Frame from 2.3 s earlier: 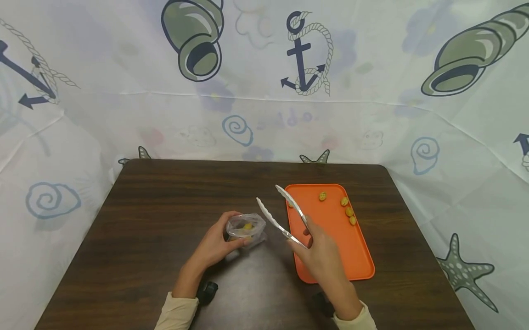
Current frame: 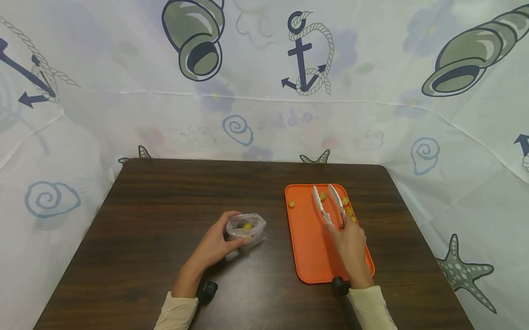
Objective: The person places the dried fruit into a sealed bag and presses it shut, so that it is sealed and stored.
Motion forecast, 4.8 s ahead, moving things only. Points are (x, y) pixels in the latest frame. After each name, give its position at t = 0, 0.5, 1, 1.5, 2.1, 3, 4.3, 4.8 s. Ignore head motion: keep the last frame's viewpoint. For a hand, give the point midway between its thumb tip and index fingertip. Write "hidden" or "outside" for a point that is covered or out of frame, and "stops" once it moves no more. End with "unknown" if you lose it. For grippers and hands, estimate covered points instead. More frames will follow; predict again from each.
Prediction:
metal tongs: (331, 209) (331, 210) (333, 211) (332, 209) (331, 207) (327, 205) (317, 206) (307, 210)
yellow dried fruit: (323, 196) (323, 196) (327, 198) (325, 194) (323, 189) (316, 183) (304, 182) (293, 185)
right hand: (327, 220) (326, 221) (327, 225) (326, 221) (324, 221) (320, 217) (312, 226) (305, 225)

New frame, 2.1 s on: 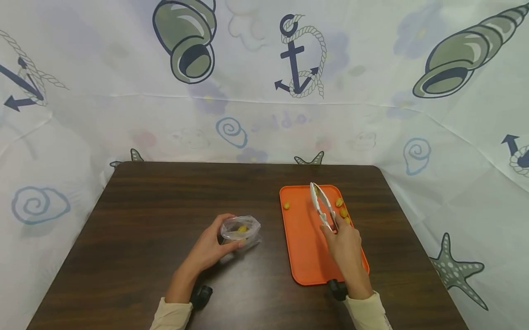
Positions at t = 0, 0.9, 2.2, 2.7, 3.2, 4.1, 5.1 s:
metal tongs: (325, 208) (321, 206) (311, 207) (302, 211) (294, 214) (274, 224) (262, 232)
yellow dried fruit: (317, 191) (310, 185) (297, 184) (287, 188) (278, 193) (258, 204) (245, 214)
right hand: (318, 222) (314, 219) (306, 227) (299, 227) (291, 232) (275, 241) (265, 244)

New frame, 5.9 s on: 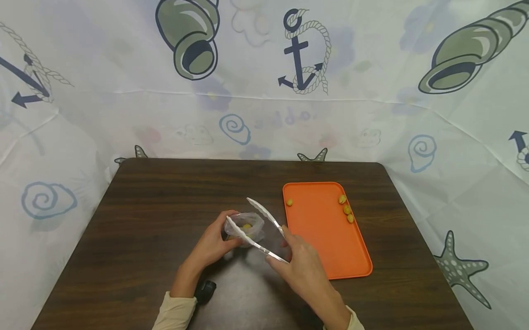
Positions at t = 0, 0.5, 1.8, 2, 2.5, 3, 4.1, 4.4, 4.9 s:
metal tongs: (260, 233) (275, 224) (315, 212) (320, 211) (336, 211) (347, 216) (351, 224) stops
right hand: (269, 242) (278, 239) (313, 224) (319, 225) (332, 226) (345, 227) (351, 238) stops

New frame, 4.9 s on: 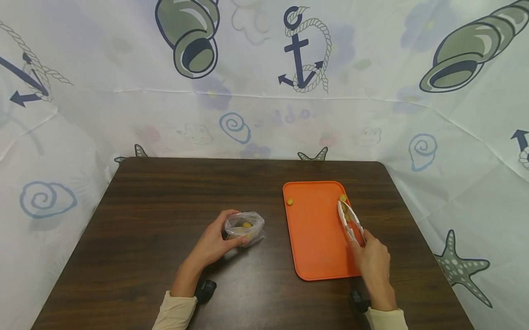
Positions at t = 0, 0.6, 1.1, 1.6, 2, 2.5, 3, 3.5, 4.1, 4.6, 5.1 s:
metal tongs: (351, 223) (347, 219) (345, 216) (339, 214) (334, 214) (320, 216) (308, 220) (286, 222) (267, 225) (259, 229) (264, 225)
yellow dried fruit: (344, 208) (339, 201) (335, 195) (327, 190) (322, 191) (306, 193) (293, 196) (271, 201) (251, 207) (244, 215) (240, 221)
right hand: (351, 235) (344, 231) (340, 226) (335, 226) (330, 229) (316, 233) (307, 233) (287, 235) (270, 236) (263, 239) (269, 238)

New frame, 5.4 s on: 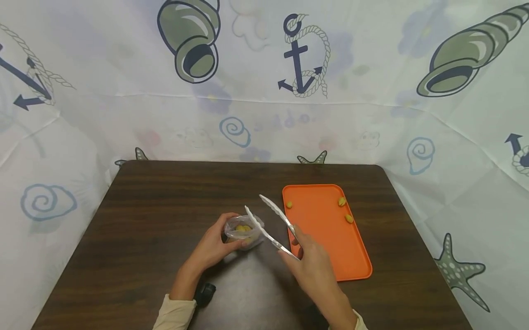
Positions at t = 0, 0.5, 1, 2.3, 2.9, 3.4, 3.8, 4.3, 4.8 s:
metal tongs: (274, 227) (293, 220) (302, 218) (304, 216) (306, 218) (311, 215) (314, 212) stops
small yellow dried fruit: (289, 204) (289, 204) (289, 204) hidden (296, 202) (298, 195) (299, 190) (301, 185) (297, 184)
right hand: (277, 243) (293, 231) (300, 230) (302, 232) (304, 230) (308, 227) stops

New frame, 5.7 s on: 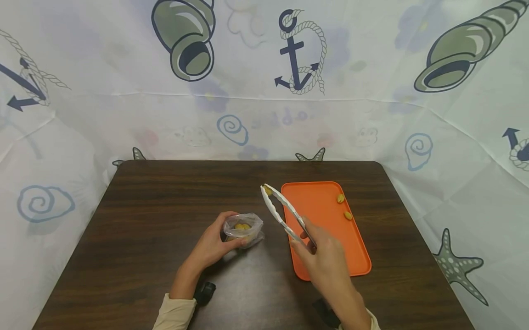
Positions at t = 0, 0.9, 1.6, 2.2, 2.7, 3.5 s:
metal tongs: (286, 216) (270, 226) (261, 232) (270, 226) (305, 212) (336, 209)
small yellow dried fruit: (268, 191) (252, 204) (244, 213) hidden hidden hidden
right hand: (288, 232) (275, 240) (266, 242) (275, 240) (305, 227) (333, 222)

